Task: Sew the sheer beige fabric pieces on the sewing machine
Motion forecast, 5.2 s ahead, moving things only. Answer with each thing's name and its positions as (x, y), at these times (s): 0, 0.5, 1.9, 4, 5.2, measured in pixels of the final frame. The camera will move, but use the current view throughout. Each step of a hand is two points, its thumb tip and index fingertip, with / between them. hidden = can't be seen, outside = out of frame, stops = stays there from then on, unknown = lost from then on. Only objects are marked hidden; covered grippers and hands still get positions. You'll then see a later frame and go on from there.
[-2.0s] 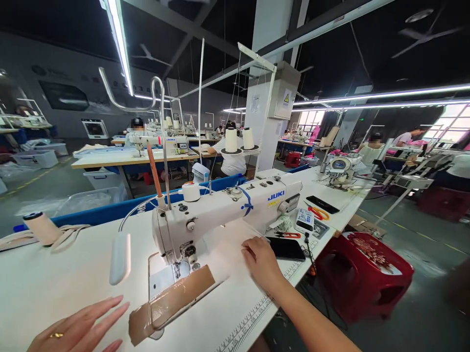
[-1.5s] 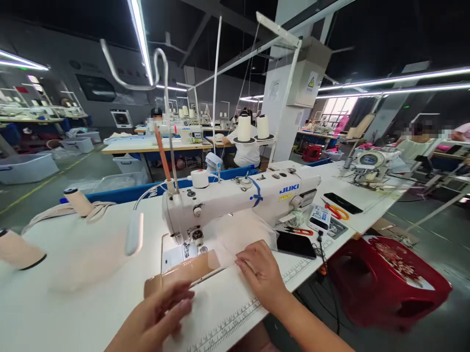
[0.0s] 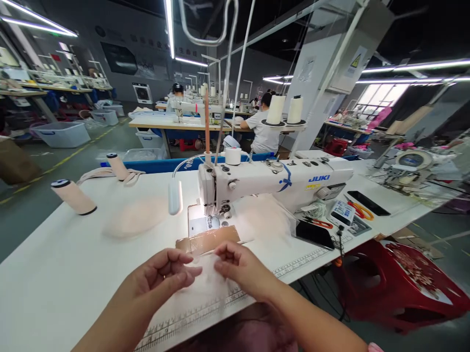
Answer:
sheer beige fabric piece: (206, 284) (191, 292) (209, 263) (203, 271) (211, 268)
left hand: (195, 270)/(191, 261) (196, 263)/(193, 273) (209, 238)/(201, 249) (213, 257)/(203, 254) (205, 239)/(209, 250)
right hand: (210, 267)/(213, 260) (202, 266)/(203, 262) (212, 244)/(215, 243) (205, 248)/(212, 255) (219, 235)/(215, 237)

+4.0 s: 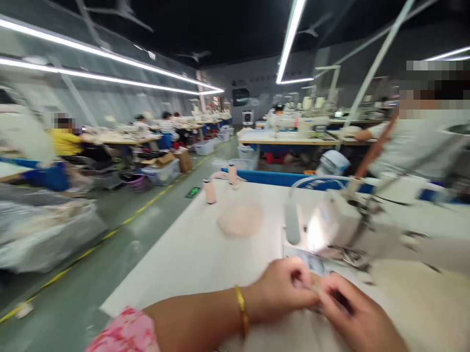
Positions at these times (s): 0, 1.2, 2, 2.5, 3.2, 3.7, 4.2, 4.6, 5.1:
sheer beige fabric piece: (308, 318) (315, 319) (319, 316) (321, 302) (322, 295) (321, 278) (324, 266) (322, 291) (322, 283)
left hand: (325, 309)/(307, 292) (308, 272)/(311, 289) unknown
right hand: (314, 287)/(319, 302) (327, 277)/(322, 277) (336, 284)/(316, 280) (342, 283)/(318, 271) (337, 281)/(322, 272) (336, 284)/(330, 289) (345, 269)/(340, 278) (335, 302)/(343, 318) (339, 296)/(333, 298)

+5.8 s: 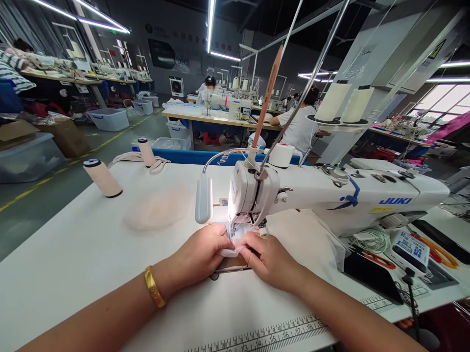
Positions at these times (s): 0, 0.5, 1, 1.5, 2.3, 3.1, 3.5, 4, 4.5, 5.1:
sheer beige fabric piece: (235, 243) (235, 238) (236, 261) (234, 246) (233, 240) (232, 244) (235, 258) (236, 255) (235, 249) (235, 246)
left hand: (229, 247)/(236, 256) (229, 242)/(235, 246) (228, 256)/(230, 269) (224, 248)/(233, 258) (224, 240)/(230, 247) (228, 257)/(214, 261) (225, 249)/(222, 263) (229, 252)/(229, 263) (226, 241)/(228, 253) (220, 261)/(225, 275)
right hand: (242, 247)/(242, 256) (247, 236)/(245, 244) (242, 267)/(245, 270) (243, 259)/(239, 259) (243, 248)/(240, 253) (238, 259)/(232, 253) (254, 256)/(248, 261) (252, 253)/(241, 254) (254, 245)/(239, 239) (253, 258)/(239, 260)

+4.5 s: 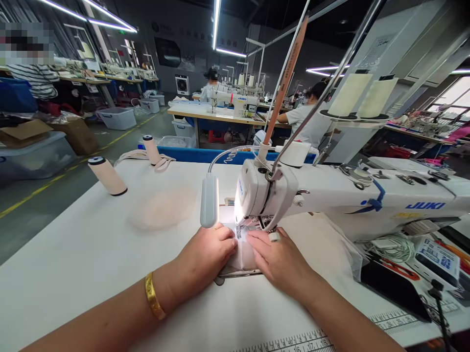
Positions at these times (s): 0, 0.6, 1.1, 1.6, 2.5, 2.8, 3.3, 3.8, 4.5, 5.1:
sheer beige fabric piece: (242, 251) (242, 249) (242, 240) (240, 232) (219, 255) (223, 256) (230, 255) (233, 260) (235, 262) (239, 263)
left hand: (232, 244)/(234, 256) (226, 264)/(231, 280) (224, 258)/(233, 267) (232, 238)/(235, 247) (208, 240)/(208, 245) (210, 247)/(205, 250) (224, 249)/(226, 245) (233, 257)/(227, 250) (240, 246)/(233, 257) (243, 249)/(233, 262)
right hand: (261, 248)/(246, 241) (261, 262)/(246, 264) (263, 254)/(246, 252) (261, 244)/(244, 237) (231, 270)/(219, 269) (245, 274)/(232, 278) (243, 262)/(245, 266) (232, 265)/(243, 263) (239, 263)/(245, 261) (246, 248)/(247, 257)

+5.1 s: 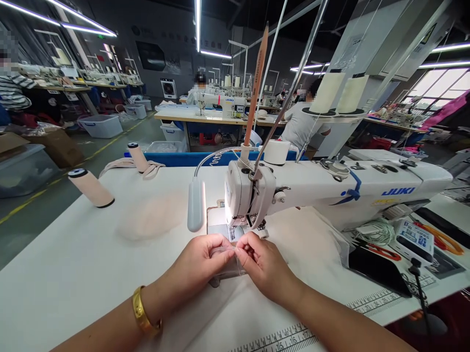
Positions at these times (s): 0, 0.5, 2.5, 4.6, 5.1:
sheer beige fabric piece: (232, 264) (231, 264) (232, 256) (233, 248) (233, 243)
left hand: (235, 250)/(227, 264) (237, 255)/(226, 253) (227, 241)/(231, 248) (226, 257)/(233, 265) (225, 250)/(231, 258)
right hand: (239, 249)/(240, 257) (239, 250)/(241, 258) (248, 243)/(236, 243) (253, 253)/(237, 259) (252, 249)/(234, 252)

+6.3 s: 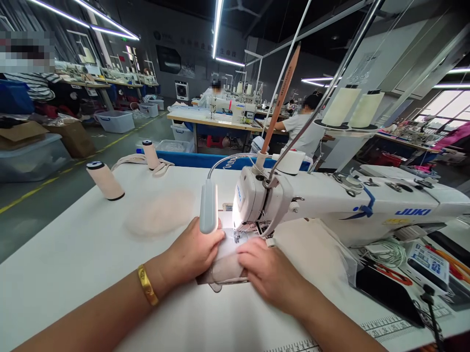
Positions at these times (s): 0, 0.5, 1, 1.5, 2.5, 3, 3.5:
sheer beige fabric piece: (229, 254) (244, 253) (241, 252) (240, 247) (238, 238) (231, 235) (184, 235)
left hand: (216, 239)/(220, 246) (232, 265)/(237, 270) (233, 260)/(238, 271) (233, 266)/(241, 272) (227, 245)/(234, 254) (234, 224)/(229, 223) (200, 221)/(198, 226)
right hand: (253, 261)/(241, 266) (264, 256)/(253, 260) (257, 268)/(249, 277) (260, 264)/(253, 275) (259, 258)/(244, 262) (257, 254)/(238, 246) (239, 286)/(214, 288)

